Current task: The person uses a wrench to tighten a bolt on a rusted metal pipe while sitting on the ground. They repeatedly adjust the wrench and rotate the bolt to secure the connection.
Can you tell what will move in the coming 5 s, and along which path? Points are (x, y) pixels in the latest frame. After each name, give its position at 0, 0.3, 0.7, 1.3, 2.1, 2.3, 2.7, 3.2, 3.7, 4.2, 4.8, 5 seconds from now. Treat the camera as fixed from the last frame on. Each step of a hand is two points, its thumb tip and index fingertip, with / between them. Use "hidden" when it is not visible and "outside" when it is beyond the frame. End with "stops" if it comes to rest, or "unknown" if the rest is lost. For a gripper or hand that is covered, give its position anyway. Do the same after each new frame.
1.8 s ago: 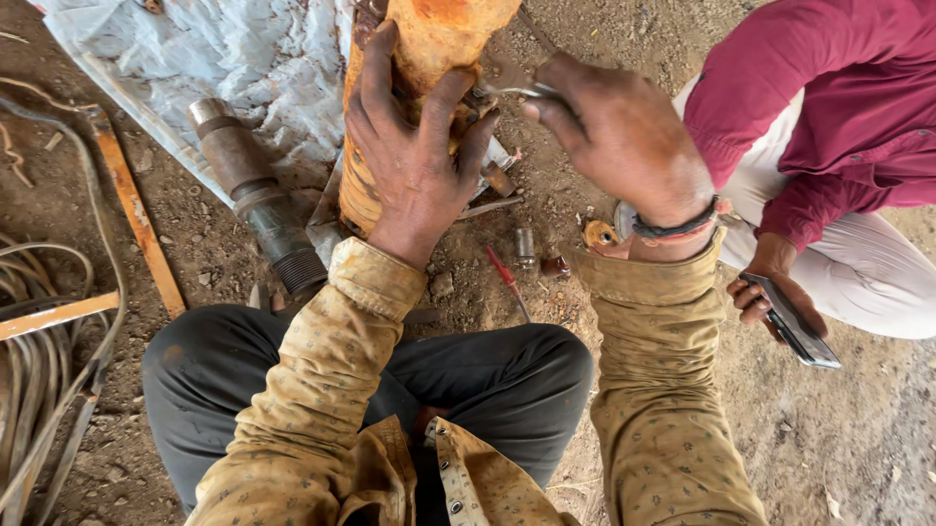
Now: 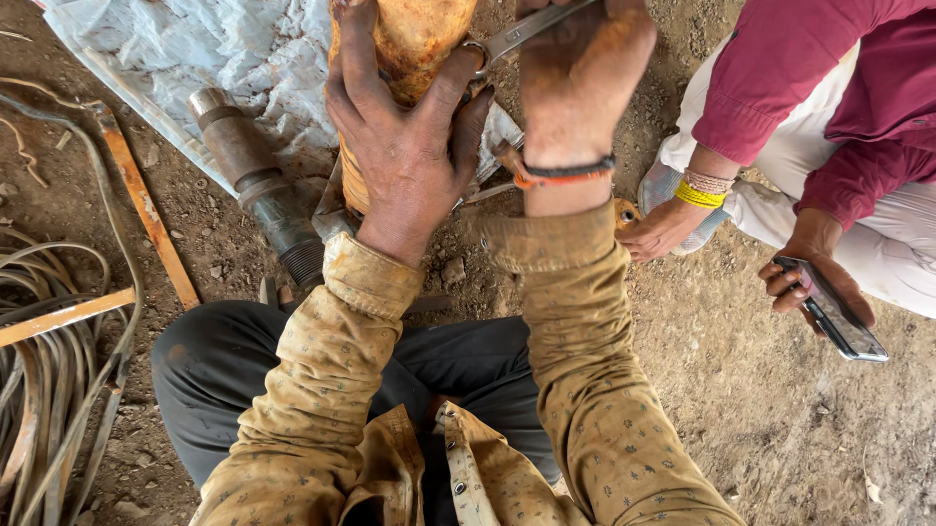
silver combination wrench: (563, 12) (589, 54) (586, 96) (581, 109) (547, 18) (504, 1) (489, 10) (491, 13) (569, 37) (577, 27) (483, 15) (486, 14)
left hand: (482, 91)/(470, 58) (482, 94)/(471, 56) (473, 103)/(463, 67) (475, 109)/(438, 57) (480, 97)/(422, 49) (479, 102)/(436, 58) (481, 100)/(455, 64) (481, 102)/(425, 55) (480, 97)/(408, 53) (479, 94)/(403, 52) (477, 100)/(420, 55) (482, 99)/(419, 55)
right hand: outside (630, 73)/(634, 36) (616, 126)/(628, 92) (616, 124)/(624, 102) outside outside outside outside (594, 25)/(575, 16) (605, 17)/(579, 9) outside outside

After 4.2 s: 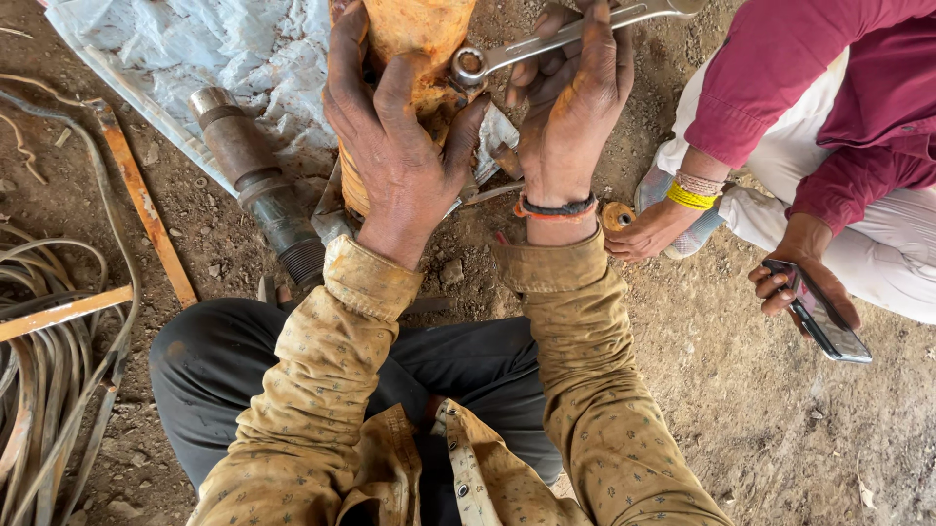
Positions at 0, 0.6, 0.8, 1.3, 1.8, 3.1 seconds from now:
silver combination wrench: (576, 32) (484, 19) (486, 18) (490, 17) (497, 14) (532, 136)
left hand: (480, 97)/(405, 54) (477, 102)/(422, 57) (483, 101)/(421, 57) (485, 98)/(424, 57) (483, 100)/(413, 55) (483, 98)/(394, 53)
right hand: (604, 23)/(578, 15) outside outside outside outside (534, 120)/(513, 139)

